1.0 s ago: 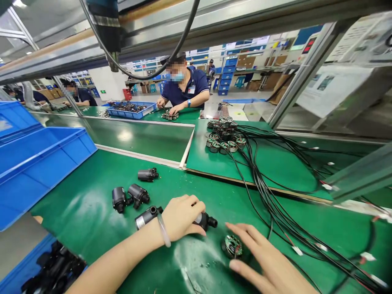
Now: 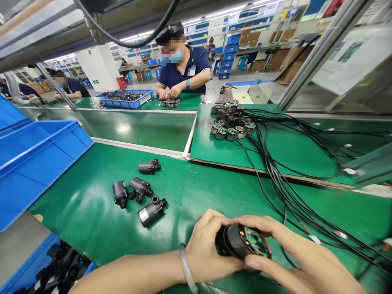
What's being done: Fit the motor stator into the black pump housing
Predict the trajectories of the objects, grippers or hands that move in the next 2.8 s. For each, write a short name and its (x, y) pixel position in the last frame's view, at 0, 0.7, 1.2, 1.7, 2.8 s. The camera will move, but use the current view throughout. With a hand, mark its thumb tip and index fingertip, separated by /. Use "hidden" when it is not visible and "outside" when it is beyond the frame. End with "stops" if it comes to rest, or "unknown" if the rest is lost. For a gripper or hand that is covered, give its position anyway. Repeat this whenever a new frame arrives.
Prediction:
motor stator with green circuit board and cable: (251, 243) (250, 246) (246, 242) (237, 242) (235, 239)
left hand: (251, 265)/(236, 225) (265, 273)/(241, 230) (262, 269)/(246, 229) (263, 274)/(244, 230) (248, 261)/(237, 250)
right hand: (245, 256)/(238, 227) (242, 260)/(238, 232) (240, 258)/(233, 230) (241, 233)/(237, 231) (233, 228)/(229, 234)

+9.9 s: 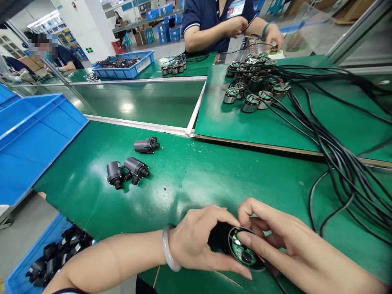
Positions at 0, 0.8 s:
black pump housing: (223, 239) (231, 254)
motor stator with green circuit board and cable: (244, 247) (245, 260)
left hand: (267, 292)/(243, 230) (250, 273)/(250, 234)
right hand: (237, 229)/(245, 237) (248, 254)/(230, 216)

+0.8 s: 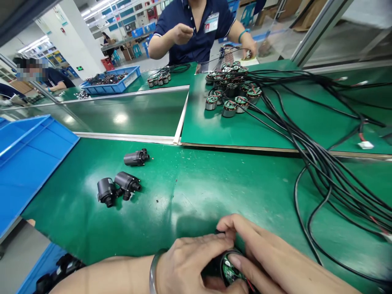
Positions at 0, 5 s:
black pump housing: (136, 158) (222, 234)
left hand: (238, 283)/(232, 241) (252, 276)/(239, 224)
right hand: (239, 261)/(219, 223) (235, 260)/(226, 228)

